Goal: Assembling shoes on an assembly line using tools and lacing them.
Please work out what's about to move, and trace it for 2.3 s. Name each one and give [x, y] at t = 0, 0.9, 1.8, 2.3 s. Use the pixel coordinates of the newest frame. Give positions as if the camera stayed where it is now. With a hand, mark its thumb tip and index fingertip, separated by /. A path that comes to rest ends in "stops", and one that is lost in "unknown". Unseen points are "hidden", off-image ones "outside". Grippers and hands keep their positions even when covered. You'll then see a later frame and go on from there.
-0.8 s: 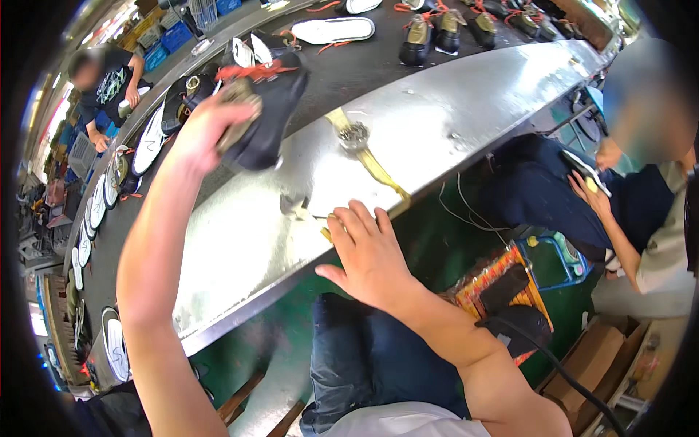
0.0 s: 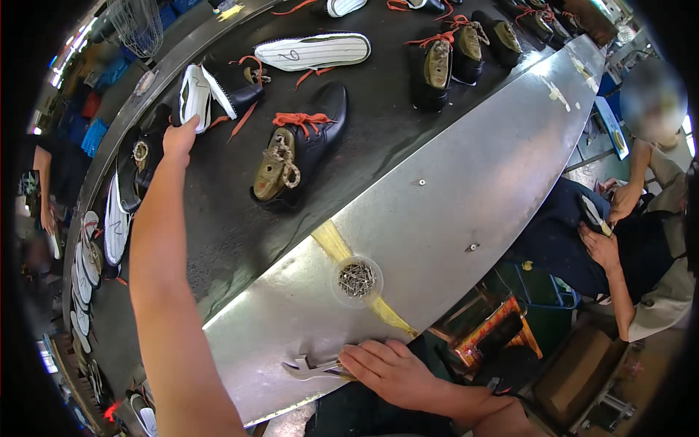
metal lasting pliers: [322, 369] [444, 228] [445, 222] [445, 218]
black shoe with white insole: [197, 96] [197, 387] [197, 387] hidden
left hand: [197, 114]/[172, 124] [153, 264]/[153, 243] [368, 3]/[350, 38] [392, 5]/[387, 14]
right hand: [366, 377]/[346, 357] [451, 266]/[474, 231] [456, 257]/[469, 229] [457, 254]/[469, 225]

